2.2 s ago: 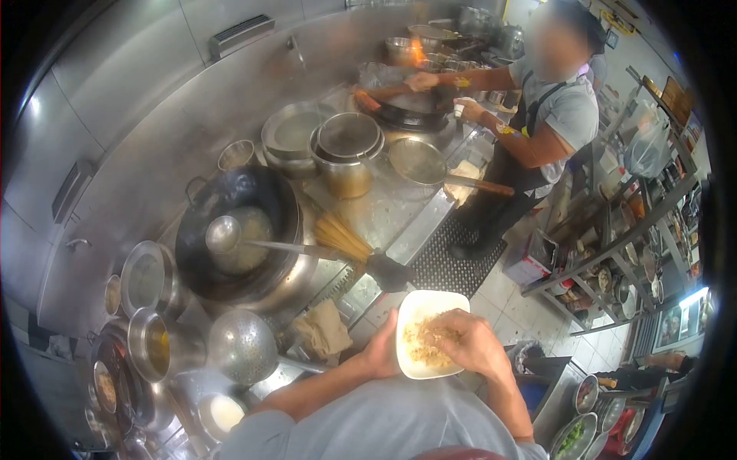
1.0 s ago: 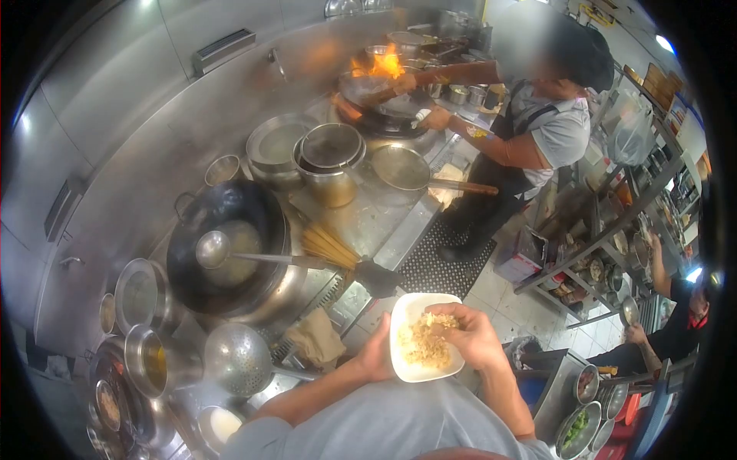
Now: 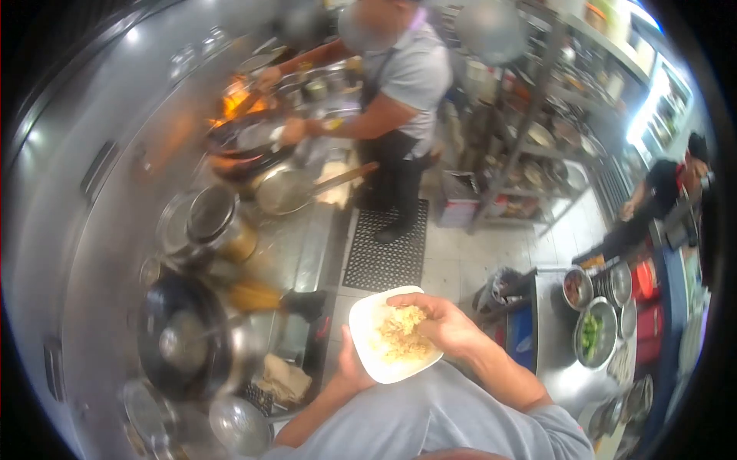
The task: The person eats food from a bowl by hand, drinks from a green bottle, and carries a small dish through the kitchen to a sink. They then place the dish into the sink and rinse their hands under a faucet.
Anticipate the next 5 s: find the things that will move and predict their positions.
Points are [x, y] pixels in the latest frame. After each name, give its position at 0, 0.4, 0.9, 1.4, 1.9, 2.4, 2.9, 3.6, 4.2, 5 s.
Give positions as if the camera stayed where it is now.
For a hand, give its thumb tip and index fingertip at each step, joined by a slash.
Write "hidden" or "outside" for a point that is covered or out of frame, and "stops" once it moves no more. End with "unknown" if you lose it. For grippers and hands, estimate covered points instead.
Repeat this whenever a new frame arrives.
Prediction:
white square bowl: [395, 335] [488, 329] [539, 347] [523, 385] [529, 372] [527, 368] [520, 365] [517, 368] [520, 372] [523, 377]
left hand: [340, 321]/[397, 308] [450, 302]/[486, 308] [501, 283]/[543, 322] [526, 316]/[527, 364] [528, 315]/[525, 362] [531, 313]/[529, 357] [522, 304]/[525, 345] [520, 311]/[523, 353] unknown
right hand: [420, 335]/[391, 308] [517, 333]/[498, 306] [592, 350]/[587, 325] [593, 406]/[593, 387] [551, 389]/[554, 371] [553, 385]/[560, 357] [549, 375]/[551, 358] [532, 390]/[539, 367] [540, 386]/[551, 365] [520, 389]/[532, 368]

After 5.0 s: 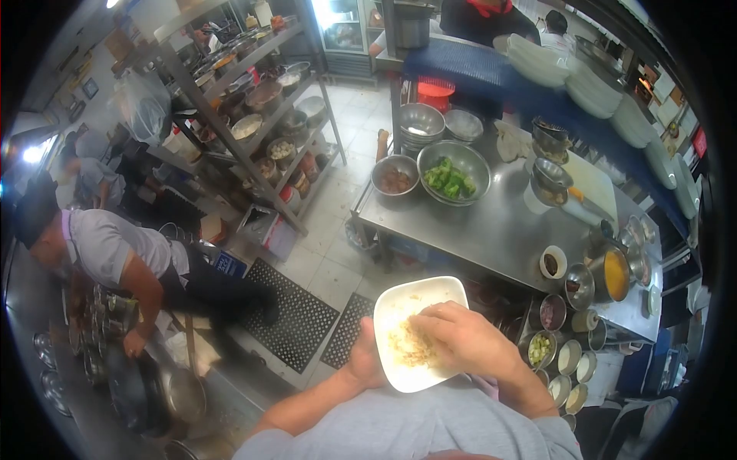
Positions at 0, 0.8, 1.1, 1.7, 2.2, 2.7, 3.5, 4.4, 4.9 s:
white square bowl: [421, 333] [407, 326] [407, 330] hidden hidden [403, 327] [412, 321] [431, 338] hidden
left hand: [360, 317]/[422, 310] [353, 317]/[408, 305] [344, 318]/[408, 304] unknown
right hand: [432, 342]/[416, 323] [423, 353]/[417, 313] [419, 350]/[390, 325] [327, 373]/[341, 373] [352, 386]/[367, 377] [423, 368]/[414, 323] [430, 345]/[420, 319] [479, 338]/[447, 305] [522, 363]/[481, 336]

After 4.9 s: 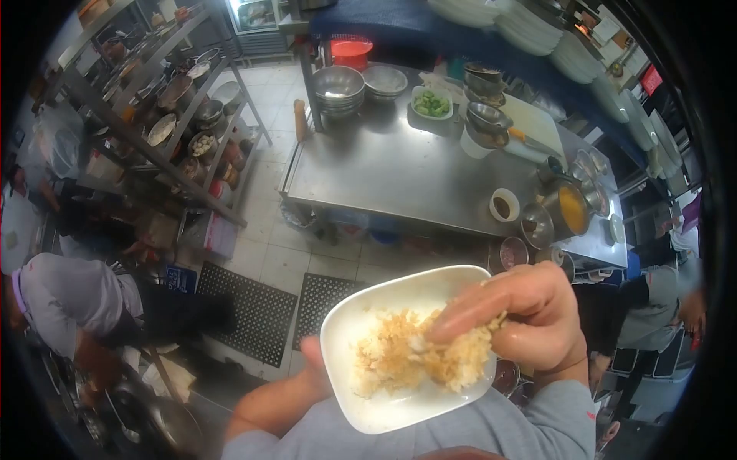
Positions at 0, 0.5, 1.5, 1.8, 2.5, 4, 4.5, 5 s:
right hand: [499, 348]/[438, 331] [459, 406]/[432, 401] [401, 362]/[371, 355] [407, 332]/[386, 331] [391, 326]/[389, 314] [383, 323]/[377, 312] [390, 317]/[373, 305] [387, 323]/[377, 314]

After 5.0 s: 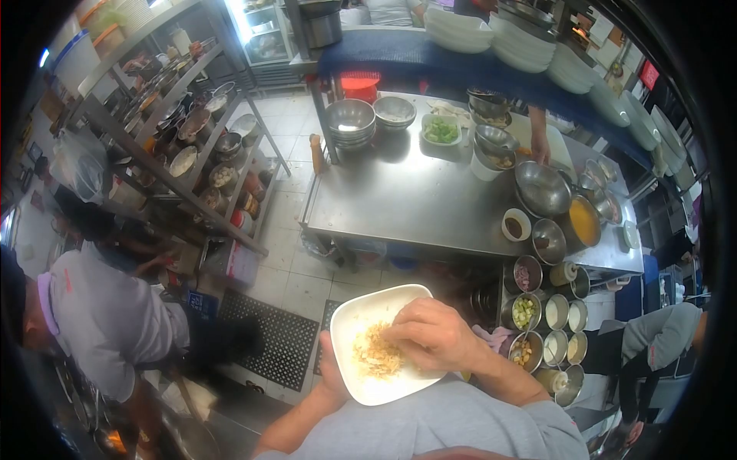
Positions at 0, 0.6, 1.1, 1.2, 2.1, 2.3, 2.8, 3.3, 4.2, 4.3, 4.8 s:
white square bowl: [386, 345] [391, 335] [394, 338] [395, 338] [393, 339] [395, 338] [392, 339] [390, 340] [386, 336] [382, 333] [382, 326]
left hand: [317, 332]/[374, 315] [326, 325]/[387, 309] [330, 329]/[385, 312] [330, 330]/[389, 311] [328, 330]/[386, 310] [330, 329]/[387, 310] [331, 329]/[387, 310] [329, 330]/[386, 313] [327, 328]/[383, 309] [323, 327]/[381, 306] [327, 323]/[376, 303]
right hand: [399, 342]/[390, 334] [380, 370]/[366, 354] [392, 372]/[373, 362] [392, 373]/[374, 361] [389, 368]/[372, 355] [384, 374]/[371, 366] [394, 360]/[381, 346] [398, 354]/[387, 339] [396, 363]/[397, 335] [400, 360]/[394, 325] [396, 351]/[379, 334]

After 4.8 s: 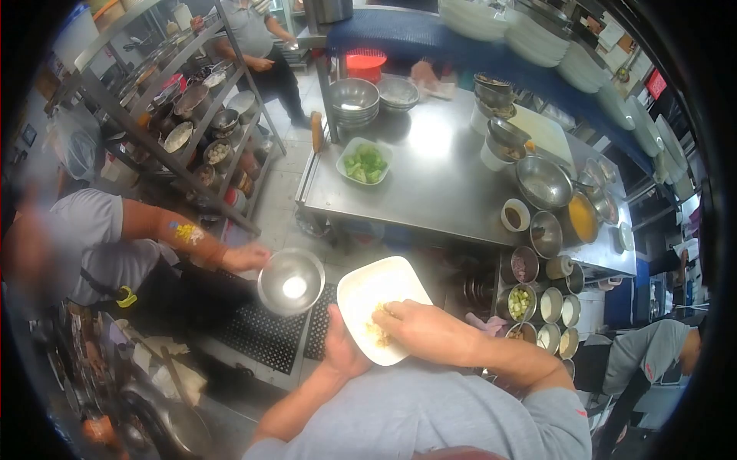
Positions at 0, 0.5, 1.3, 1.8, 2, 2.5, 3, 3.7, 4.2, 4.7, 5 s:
white square bowl: [383, 309] [393, 315] [393, 317] [412, 350] [405, 342] [406, 319] [394, 319] [406, 317] [407, 280] [469, 214] [473, 209]
left hand: [327, 305]/[377, 286] [330, 305]/[390, 292] [323, 304]/[388, 285] [321, 332]/[398, 320] [316, 326]/[391, 313] [326, 304]/[398, 289] [316, 299]/[383, 288] [336, 301]/[397, 282] [363, 260]/[397, 262] [415, 276]/[414, 269] [443, 265]/[445, 258]
right hand: [397, 336]/[379, 318] [401, 324]/[388, 307] [422, 309]/[391, 286] [469, 445]/[447, 439] [431, 365]/[402, 356] [449, 327]/[418, 318] [424, 320]/[410, 316] [437, 318]/[430, 305] [440, 283]/[435, 276] [481, 228]/[485, 233] [476, 302]/[471, 305]

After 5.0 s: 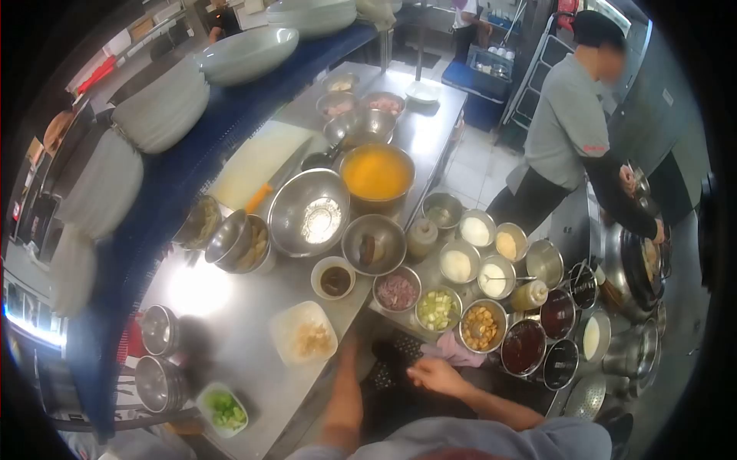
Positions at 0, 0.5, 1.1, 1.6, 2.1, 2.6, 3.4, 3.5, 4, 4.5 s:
green bottle: hidden hidden [423, 412] [509, 458] hidden hidden [483, 447] [483, 448] [483, 452] [489, 450]
metal bottle cap: hidden hidden [409, 407] outside hidden hidden hidden hidden hidden hidden
left hand: [358, 342]/[351, 336] [353, 338]/[344, 333] [421, 423]/[413, 389] outside outside outside outside/[490, 452] outside/[499, 453] outside/[497, 455] outside/[503, 456]
right hand: [411, 374]/[411, 376] [452, 380]/[448, 375] [465, 377]/[459, 373] [412, 452]/[397, 438] outside outside outside stops

